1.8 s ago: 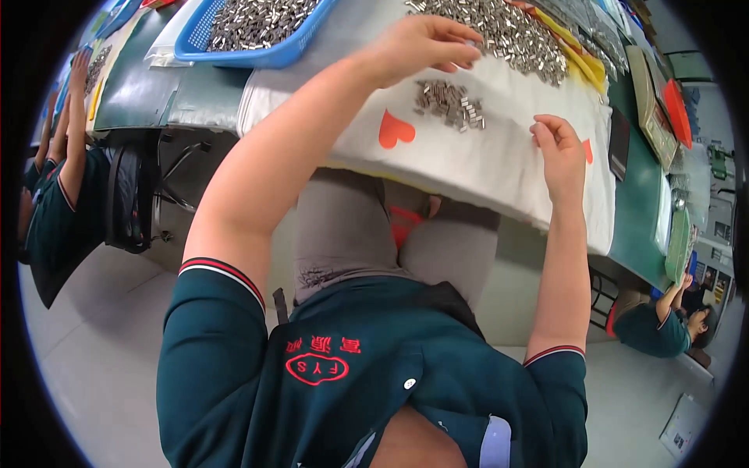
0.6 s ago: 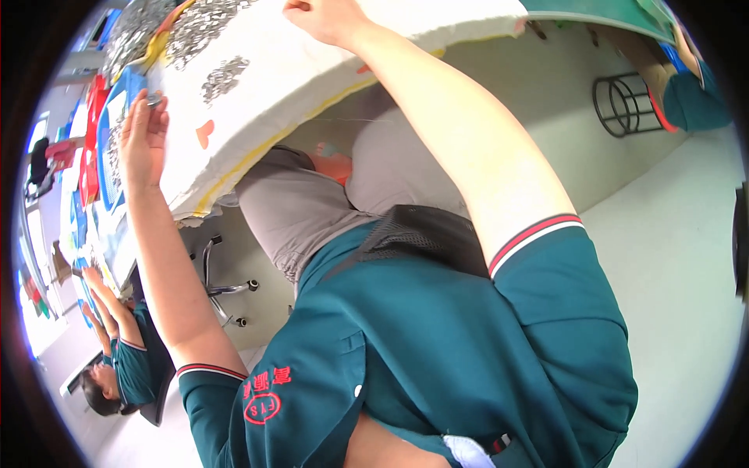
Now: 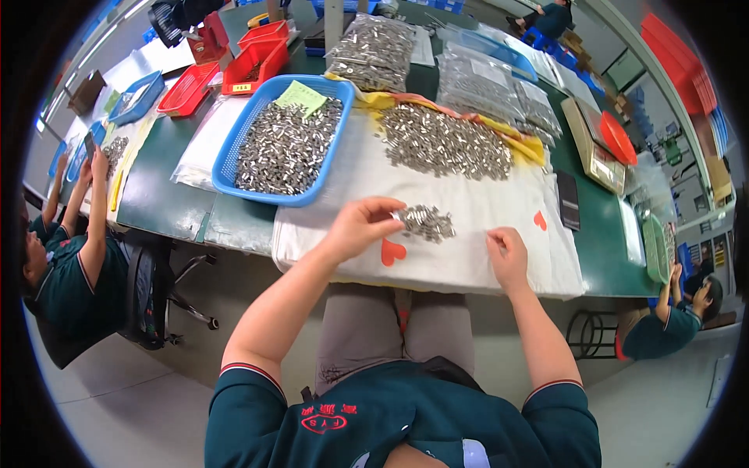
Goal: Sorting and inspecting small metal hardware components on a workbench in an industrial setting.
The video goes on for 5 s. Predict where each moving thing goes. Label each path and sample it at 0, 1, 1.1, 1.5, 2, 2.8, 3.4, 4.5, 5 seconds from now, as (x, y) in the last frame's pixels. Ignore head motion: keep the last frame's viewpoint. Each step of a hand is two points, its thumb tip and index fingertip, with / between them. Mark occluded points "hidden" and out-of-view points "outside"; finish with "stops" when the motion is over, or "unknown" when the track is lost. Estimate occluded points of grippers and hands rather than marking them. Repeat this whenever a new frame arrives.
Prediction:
round metal ring gauge: (398, 216) (411, 222) (409, 217) (397, 209) (394, 211) (396, 213) (387, 208) stops
left hand: (398, 222)/(403, 206) (408, 230)/(412, 215) (406, 227)/(411, 211) (393, 216)/(397, 200) (392, 217)/(396, 201) (392, 218)/(396, 202) (384, 214)/(387, 198) stops

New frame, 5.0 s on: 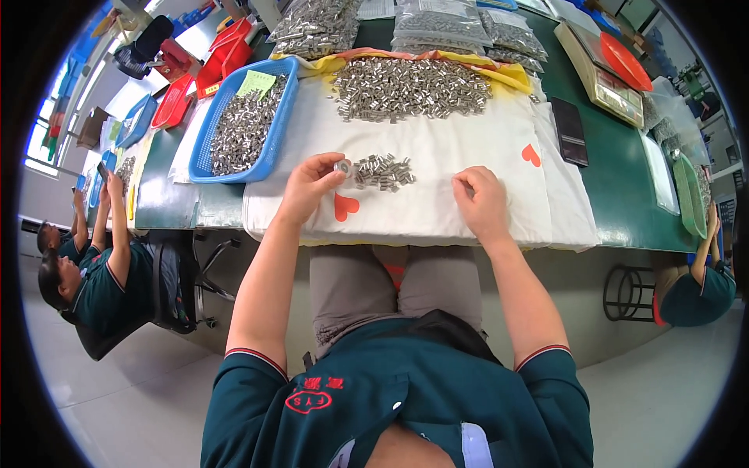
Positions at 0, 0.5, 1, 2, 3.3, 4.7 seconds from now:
round metal ring gauge: (343, 168) (333, 169) (375, 142) (395, 136) (402, 161) (398, 155)
left hand: (339, 173)/(341, 156) (329, 173)/(331, 157) (373, 150)/(378, 132) (393, 147)/(398, 129) (396, 170)/(404, 153) (396, 165)/(401, 147)
right hand: (457, 182)/(459, 182) (450, 188)/(453, 186) (409, 117)/(412, 119) (414, 130)/(416, 126) (404, 131)/(404, 127) (406, 136)/(406, 131)

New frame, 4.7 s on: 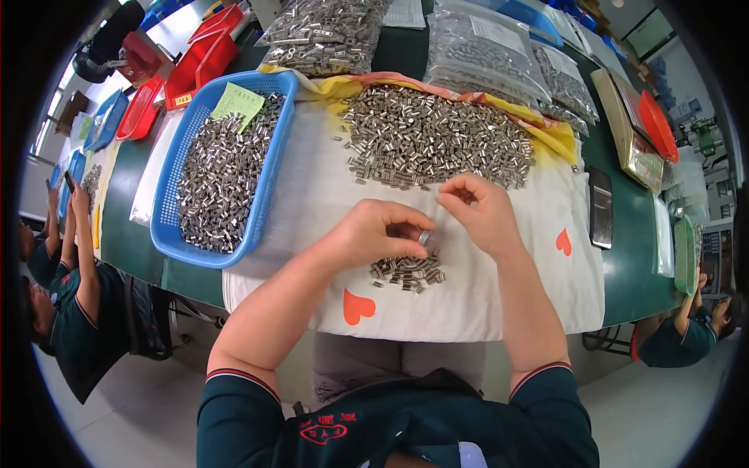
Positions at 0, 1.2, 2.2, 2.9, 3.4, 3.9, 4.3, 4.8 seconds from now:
round metal ring gauge: (424, 238) (416, 211) (418, 208) (420, 216) (426, 230) (418, 208) (422, 226) (418, 203)
left hand: (421, 253)/(427, 226) (415, 224)/(418, 201) (418, 226)/(424, 200) (419, 227)/(422, 203) (424, 249)/(430, 223) (417, 222)/(420, 198) (421, 237)/(425, 212) (417, 213)/(419, 189)
right hand: (435, 211)/(434, 203) (427, 219)/(429, 212) (441, 202)/(442, 196) (433, 220)/(433, 208) (442, 189)/(442, 181) (429, 218)/(430, 210) (437, 212)/(436, 205) (438, 207)/(436, 200)

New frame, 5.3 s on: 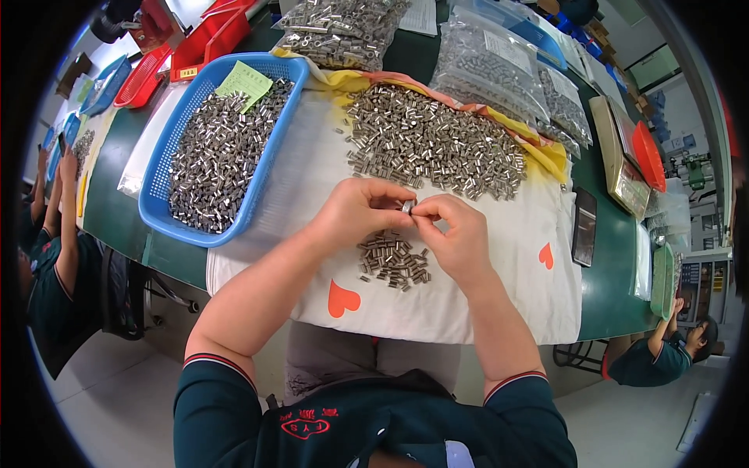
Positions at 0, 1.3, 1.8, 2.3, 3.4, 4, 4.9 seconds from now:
round metal ring gauge: (407, 207) (408, 200) (410, 207) (418, 226) (407, 200) (410, 204) (405, 199)
left hand: (406, 220)/(410, 199) (407, 210)/(411, 188) (409, 218)/(412, 196) (413, 240)/(418, 217) (406, 211)/(412, 189) (407, 220)/(412, 197) (407, 211)/(413, 188)
right hand: (423, 216)/(422, 210) (430, 207)/(429, 201) (423, 216)/(424, 210) (435, 203)/(436, 193) (432, 210)/(434, 207) (422, 214)/(424, 207) (434, 202)/(434, 194)

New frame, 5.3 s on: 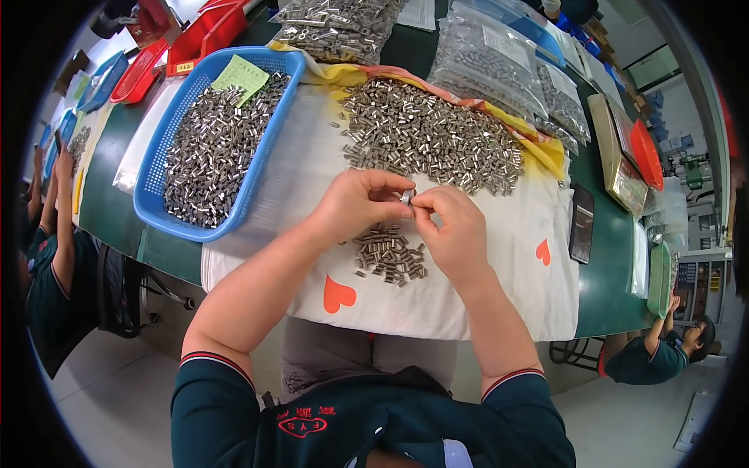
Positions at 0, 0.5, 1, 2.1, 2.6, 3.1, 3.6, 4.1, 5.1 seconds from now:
round metal ring gauge: (407, 197) (414, 232) (408, 213) (403, 203) (412, 224) (407, 201) (404, 202) (421, 252) (408, 205)
small metal sleeve: hidden hidden hidden hidden (439, 181) (424, 196) hidden hidden hidden
left hand: (403, 212)/(409, 187) (408, 242)/(416, 217) (404, 228)/(414, 207) (402, 216)/(407, 193) (410, 237)/(416, 213) (406, 214)/(412, 189) (404, 218)/(407, 194) (413, 265)/(423, 236) (403, 217)/(408, 194)
right hand: (419, 207)/(419, 200) (443, 192)/(443, 187) (433, 190)/(434, 189) (419, 212)/(419, 206) (448, 187)/(449, 182) (433, 201)/(434, 197) (418, 213)/(420, 204) (440, 184)/(440, 177) (417, 214)/(420, 208)

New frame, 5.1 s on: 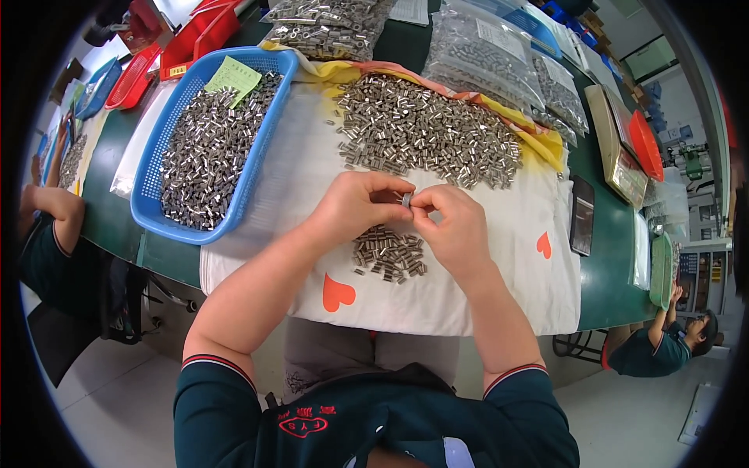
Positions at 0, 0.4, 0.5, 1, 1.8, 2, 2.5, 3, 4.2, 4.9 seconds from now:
round metal ring gauge: (407, 200) (413, 217) (412, 213) (410, 207) (400, 198) (399, 196) (400, 203) (417, 250) hidden (416, 264)
left hand: (402, 213)/(407, 190) (408, 231)/(415, 206) (410, 232)/(415, 207) (408, 220)/(414, 198) (398, 210)/(404, 185) (397, 208)/(401, 182) (399, 217)/(404, 193) (409, 265)/(418, 239) unknown
right hand: (416, 210)/(419, 203) (435, 202)/(437, 194) (447, 187)/(449, 182) (438, 177)/(444, 178) (438, 192)/(439, 191) (424, 207)/(425, 203) (419, 213)/(420, 206) (418, 177)/(418, 165) (340, 129)/(338, 116) (427, 169)/(426, 161)

